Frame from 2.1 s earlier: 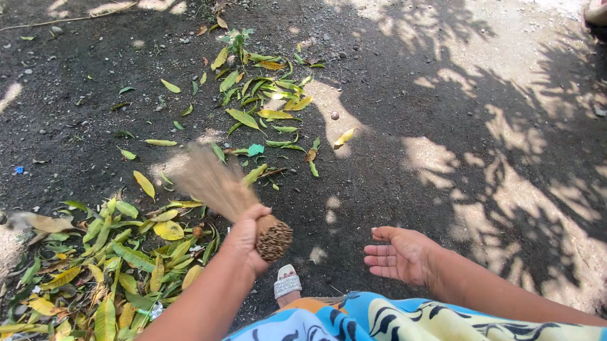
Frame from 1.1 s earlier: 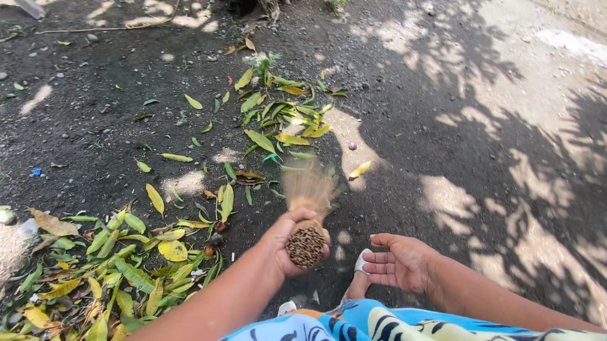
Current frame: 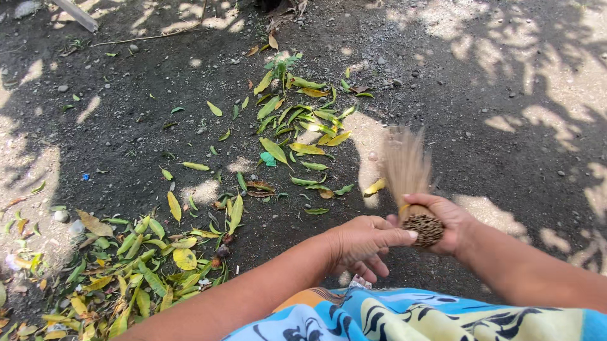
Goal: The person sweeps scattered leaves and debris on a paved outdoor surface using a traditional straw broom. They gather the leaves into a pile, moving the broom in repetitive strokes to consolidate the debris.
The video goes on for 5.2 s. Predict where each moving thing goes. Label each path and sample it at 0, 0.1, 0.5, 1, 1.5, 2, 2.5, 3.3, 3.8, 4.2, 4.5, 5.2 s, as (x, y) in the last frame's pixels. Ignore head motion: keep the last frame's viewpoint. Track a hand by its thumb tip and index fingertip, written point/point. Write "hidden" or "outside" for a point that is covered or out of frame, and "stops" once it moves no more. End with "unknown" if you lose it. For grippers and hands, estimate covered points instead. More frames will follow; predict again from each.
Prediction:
straw stick broom: (413, 194) (452, 182) (422, 175) (341, 186) (322, 175) (325, 185) (273, 144) (359, 154) (399, 113) (399, 117) (340, 98) (399, 90)
pile of green and yellow leaves: (296, 128) (296, 128) (296, 128) (301, 110) (311, 110) (263, 119) (286, 104) (322, 109) (296, 107) (322, 94) (290, 87) (294, 72)
left hand: (409, 233)/(396, 241) (392, 224)/(382, 230) (310, 207)/(307, 215) (301, 194)/(300, 203) (274, 197)/(275, 205) (257, 191)/(259, 198) (257, 185)/(259, 192) (320, 155)/(320, 162) (319, 139)/(319, 147) (323, 130)/(323, 138) (316, 122)/(317, 132) (310, 105)/(311, 113)
right hand: (406, 199)/(395, 209) (438, 188)/(437, 194) (406, 173)/(407, 182) (357, 199)/(356, 210) (332, 177)/(331, 190) (321, 181)/(319, 189) (301, 144)/(289, 161) (364, 156)/(362, 166) (404, 121)/(402, 129) (393, 115)/(389, 121) (361, 100)/(355, 112) (412, 88)/(410, 99)

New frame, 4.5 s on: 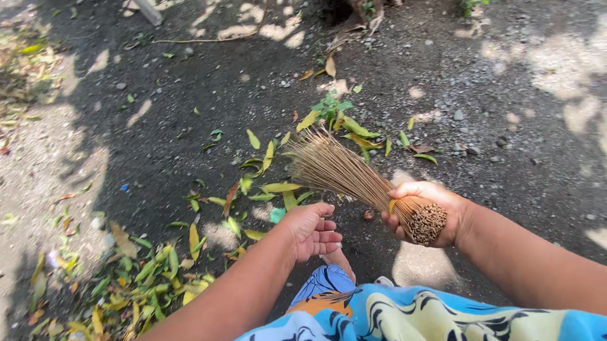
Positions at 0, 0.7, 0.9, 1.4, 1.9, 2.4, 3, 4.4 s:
straw stick broom: (365, 186) (451, 170) (411, 172) (421, 148) (344, 172) (346, 177) (374, 150) (314, 59)
pile of green and yellow leaves: (299, 170) (308, 144) (266, 152) (287, 156) (238, 172) (242, 169) (219, 168) (219, 168)
left hand: (332, 208)/(332, 217) (327, 179)/(329, 187) (323, 174)/(324, 181) (299, 188)/(302, 194) (302, 178)/(304, 185) (298, 188)/(301, 194) (278, 201)/(281, 208) (275, 159)/(280, 167)
right hand: (393, 195)/(383, 206) (472, 171)/(466, 185) (459, 178)/(442, 191) (417, 146)/(418, 154) (374, 173)/(368, 187) (352, 168)/(345, 182) (364, 157)/(369, 162) (334, 50)/(323, 65)

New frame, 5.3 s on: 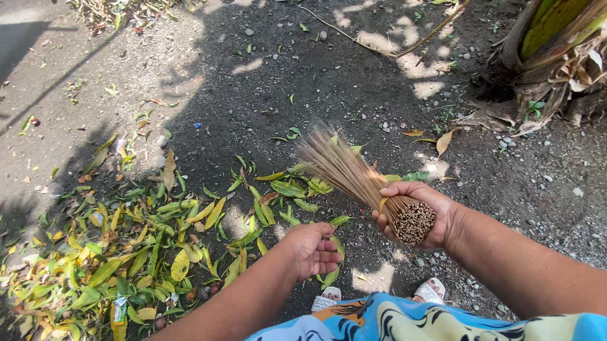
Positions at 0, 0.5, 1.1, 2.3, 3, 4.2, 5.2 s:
straw stick broom: (368, 188) (387, 175) (493, 142) (447, 125) (352, 103) outside outside
pile of green and yellow leaves: (285, 189) (281, 188) (277, 180) stops
left hand: (331, 229)/(332, 235) (312, 210)/(313, 218) (382, 166)/(381, 176) (355, 131)/(354, 139) (294, 130)/(298, 138) outside (106, 323)/(114, 322)
right hand: (386, 192)/(374, 205) (404, 168)/(393, 179) (492, 138)/(485, 147) (441, 116)/(435, 124) (345, 97)/(344, 104) (132, 248)/(149, 254) (150, 213)/(161, 216)

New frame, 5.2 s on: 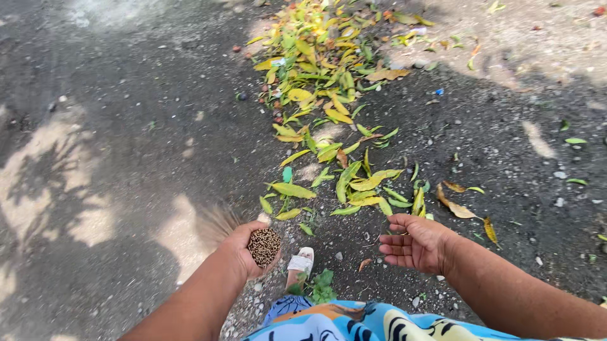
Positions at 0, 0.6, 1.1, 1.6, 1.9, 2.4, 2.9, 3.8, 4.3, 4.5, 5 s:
straw stick broom: (242, 235) (392, 197) (242, 206) (352, 192) (357, 191) (320, 198) (320, 178) (340, 159) (275, 200) (308, 175) (222, 166)
pile of green and yellow leaves: (332, 175) (342, 158) (347, 151) (318, 134) (336, 129) (329, 117) (326, 113) (312, 105) (291, 94) (297, 82) (282, 84)
teal plastic scrap: (287, 174) (287, 174) (287, 174) (287, 174) (328, 141) (322, 142) (322, 142) (380, 118) (357, 130) (349, 135) (331, 144)
left hand: (268, 223)/(271, 229) (379, 250)/(378, 252) (276, 204)/(276, 210) (364, 195)/(363, 205) (372, 202)/(374, 215) (344, 179)/(350, 183) (347, 182)/(348, 193) (335, 175)/(339, 186) (280, 197)/(280, 207) (291, 182)/(301, 194) (247, 156)/(248, 163)
right hand: (391, 218)/(389, 229) (402, 208)/(398, 217) (411, 198)/(407, 207) (422, 200)/(417, 210) (420, 197)/(415, 205) (405, 188)/(401, 197) (405, 183)/(401, 191) (390, 174)/(388, 184) (374, 171)/(374, 180) (372, 167)/(370, 172) (388, 160)/(386, 171)

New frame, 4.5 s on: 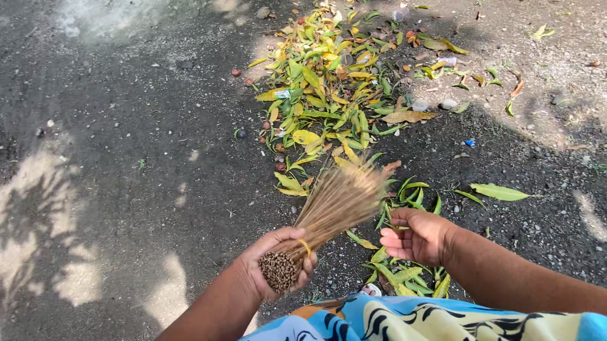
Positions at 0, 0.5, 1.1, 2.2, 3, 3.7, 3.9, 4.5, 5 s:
straw stick broom: (321, 224) (230, 192) (288, 214) (218, 209) (315, 161) (371, 136) (341, 158) (388, 170) (230, 168)
pile of green and yellow leaves: (322, 118) (306, 107) (333, 106) (327, 104) (375, 77) (349, 60) (372, 68) (343, 71) (343, 88)
teal plastic scrap: (373, 178) (351, 182) (351, 182) hidden hidden hidden hidden hidden hidden
left hand: (300, 231)/(310, 245) (257, 183)/(258, 190) (302, 230)/(302, 238) (253, 194)/(254, 198) (328, 176)/(327, 185) (350, 155)/(352, 166) (344, 182)/(343, 193) (361, 185)/(365, 202) (247, 171)/(245, 180)
right hand: (393, 215)/(390, 220) (412, 212)/(408, 224) (403, 208)/(401, 219) (416, 199)/(414, 208) (413, 173)/(410, 183) (403, 173)/(399, 182) (400, 173)/(398, 183) (403, 186)/(400, 197) (372, 168)/(372, 177)

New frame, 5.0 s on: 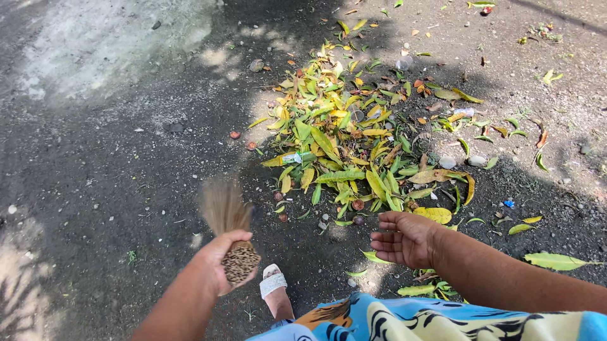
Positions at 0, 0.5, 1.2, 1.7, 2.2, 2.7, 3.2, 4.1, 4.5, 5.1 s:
straw stick broom: (232, 232) (297, 196) (288, 225) (360, 191) (316, 188) (296, 183) (330, 184) (314, 170) (274, 168) (350, 163)
pile of green and yellow leaves: (341, 137) (342, 117) (331, 136) (313, 128) (323, 123) (300, 135) (330, 132) (337, 140) (316, 131) (375, 132)
left hand: (250, 234)/(249, 242) (300, 219)/(297, 229) (250, 212)/(259, 227) (250, 228)/(253, 240) (235, 221)/(241, 229) (232, 232)/(235, 240) (213, 233)/(217, 242) (217, 219)/(221, 227) (228, 205)/(232, 215) (230, 196)/(233, 204)
right hand: (380, 217)/(382, 226) (335, 203)/(335, 220) (292, 215)/(284, 230) (331, 204)/(330, 211) (324, 174)/(324, 189) (287, 185)/(287, 192) (331, 182)/(331, 191) (306, 172)/(306, 179) (261, 178)/(259, 186) (344, 165)/(343, 170)

